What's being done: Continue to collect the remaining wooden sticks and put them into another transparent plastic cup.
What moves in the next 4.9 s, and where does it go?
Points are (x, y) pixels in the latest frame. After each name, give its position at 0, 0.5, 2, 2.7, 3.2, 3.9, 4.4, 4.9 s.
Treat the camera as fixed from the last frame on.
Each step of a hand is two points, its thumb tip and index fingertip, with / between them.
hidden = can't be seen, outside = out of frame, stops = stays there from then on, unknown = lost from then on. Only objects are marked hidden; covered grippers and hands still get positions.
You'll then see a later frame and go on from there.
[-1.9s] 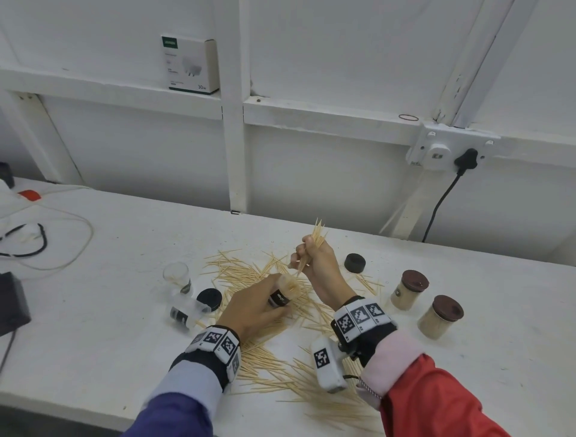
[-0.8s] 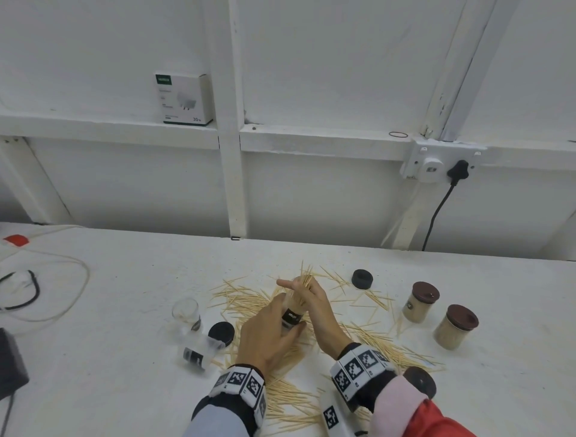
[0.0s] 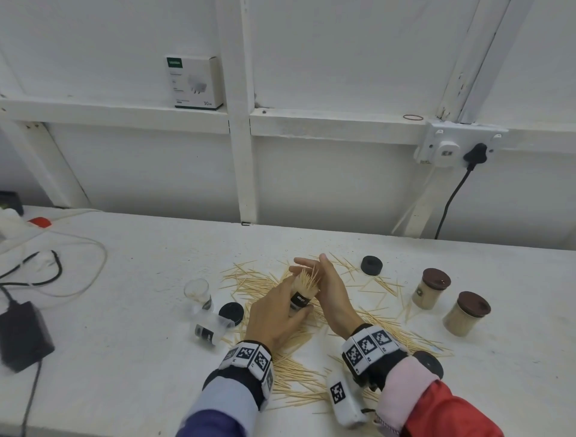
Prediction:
transparent plastic cup with black label: (301, 295) (303, 296) (298, 291) (294, 291) stops
small bunch of wooden sticks: hidden hidden hidden hidden (309, 298) (317, 288) (314, 289) (309, 287)
left hand: (315, 303)/(303, 275) (313, 305)/(304, 281) (295, 301)/(294, 275) (291, 300)/(287, 274) (292, 301)/(287, 274) (294, 301)/(287, 274) (296, 301)/(288, 281) (296, 299)/(285, 273)
right hand: (321, 256)/(295, 263) (312, 272)/(301, 263) (304, 280)/(303, 272) (309, 303)/(313, 291) (319, 291)/(316, 291) (328, 291)/(328, 290) (324, 292)/(325, 296) (322, 288)/(324, 294)

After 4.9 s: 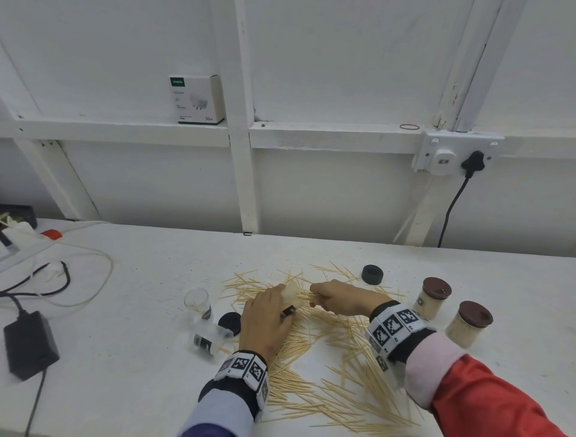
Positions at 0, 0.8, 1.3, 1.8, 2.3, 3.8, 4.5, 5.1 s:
transparent plastic cup with black label: (290, 300) (295, 307) (298, 308) (299, 307) (298, 307) (301, 306) (290, 294) (295, 298)
left hand: (294, 309)/(285, 283) (299, 314)/(292, 287) (302, 315)/(295, 287) (304, 313)/(295, 285) (306, 313)/(294, 285) (308, 314)/(297, 285) (300, 302)/(284, 273) (296, 307)/(293, 283)
right hand: (320, 297)/(322, 304) (315, 294)/(320, 302) (316, 307)/(303, 287) (307, 298)/(306, 291) (303, 291)/(303, 285) (308, 290)/(306, 285) (288, 296)/(288, 276) (298, 298)/(295, 283)

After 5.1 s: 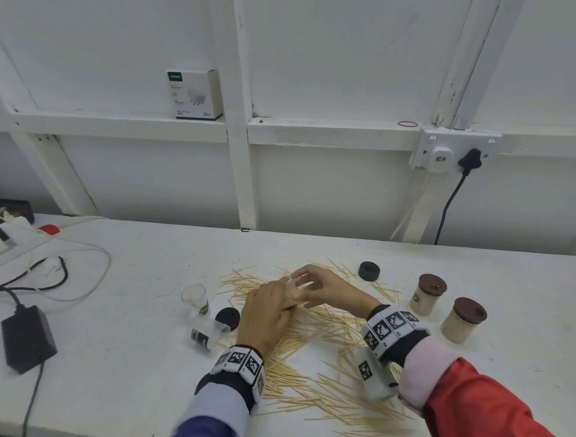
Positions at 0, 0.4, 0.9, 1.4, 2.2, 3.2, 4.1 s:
small bunch of wooden sticks: hidden hidden (319, 313) (323, 305) (310, 293) (306, 294) (301, 289)
left hand: (292, 302)/(290, 279) (293, 303)/(286, 278) (293, 304)/(286, 279) (295, 306)/(288, 282) (297, 311)/(292, 284) stops
right hand: (295, 294)/(292, 279) (322, 339)/(323, 300) (333, 314)/(331, 314) (336, 303)/(335, 309) (319, 291)/(316, 295) (305, 295)/(308, 292) (303, 284)/(303, 282)

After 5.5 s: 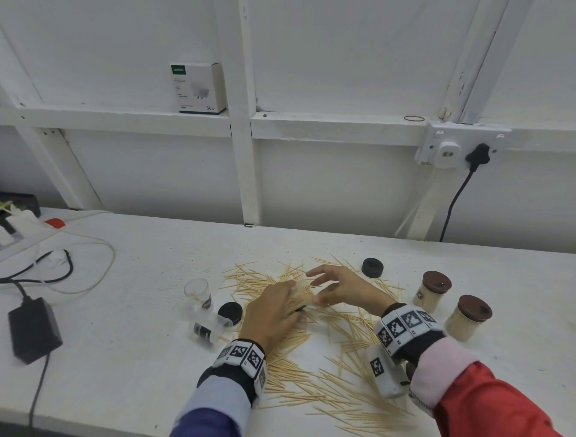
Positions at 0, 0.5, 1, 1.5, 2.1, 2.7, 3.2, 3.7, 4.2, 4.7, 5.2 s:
transparent plastic cup with black label: (299, 296) (303, 300) (297, 289) (300, 292) (300, 293) (298, 296) (298, 298) (324, 304) (325, 311) stops
bunch of wooden sticks: hidden hidden hidden hidden hidden hidden hidden (366, 328) (367, 327) (365, 312) (363, 306)
left hand: (303, 306)/(294, 277) (307, 311)/(299, 281) (299, 301)/(291, 274) (295, 306)/(290, 270) (297, 309)/(295, 276) (298, 308)/(295, 288) (304, 313)/(295, 295) (330, 316)/(319, 297) (330, 322)/(324, 296) (332, 324)/(325, 297) (333, 325)/(328, 299)
right hand: (313, 301)/(308, 277) (319, 286)/(315, 283) (294, 283)/(291, 267) (313, 308)/(311, 281) (307, 311)/(308, 283) (349, 330)/(349, 302) (369, 346)/(379, 312) (368, 353)/(368, 317) (383, 332)/(384, 336) (377, 318)/(378, 319) (372, 307)/(380, 316)

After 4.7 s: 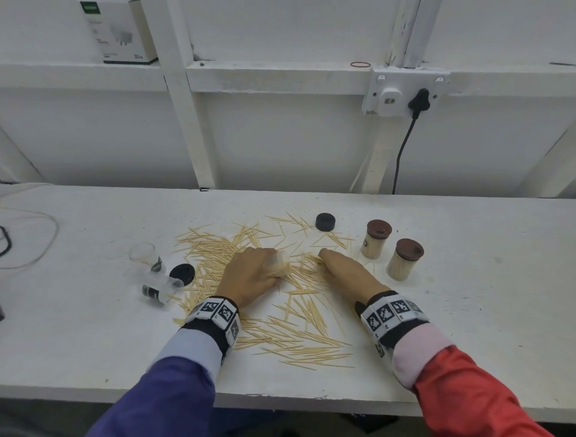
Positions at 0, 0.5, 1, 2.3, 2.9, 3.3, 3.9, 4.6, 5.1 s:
transparent plastic cup with black label: (275, 266) (277, 267) (282, 270) (288, 277) stops
bunch of wooden sticks: (313, 262) (309, 257) (302, 267) (304, 269) stops
left hand: (280, 275)/(275, 251) (281, 276)/(278, 253) (291, 281)/(285, 255) (298, 291)/(289, 265) (300, 293)/(289, 274) (300, 293)/(291, 273) (299, 291)/(290, 271) (301, 291)/(293, 273) (302, 290)/(292, 267)
right hand: (324, 267)/(324, 267) (318, 257)/(325, 264) (312, 270)/(315, 271) (310, 275)/(306, 268) (311, 272)/(305, 267) (312, 272)/(300, 255) (313, 272)/(301, 264) (311, 273)/(298, 262) (306, 274)/(292, 246)

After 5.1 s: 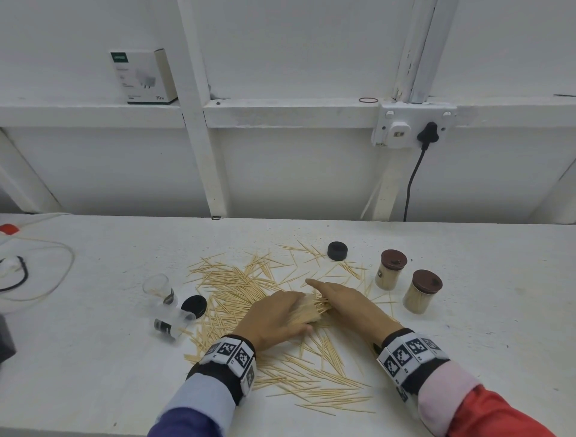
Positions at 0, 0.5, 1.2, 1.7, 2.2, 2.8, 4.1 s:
left hand: (318, 326)/(306, 300) (311, 315)/(301, 293) (313, 318)/(304, 290) (311, 314)/(300, 285) (314, 318)/(304, 288) (315, 321)/(307, 290) (309, 313)/(299, 284)
right hand: (320, 307)/(306, 278) (323, 302)/(315, 293) (319, 302)/(311, 297) (331, 300)/(311, 284) (321, 298)/(314, 295) (320, 297)/(319, 297) (325, 297)/(315, 290)

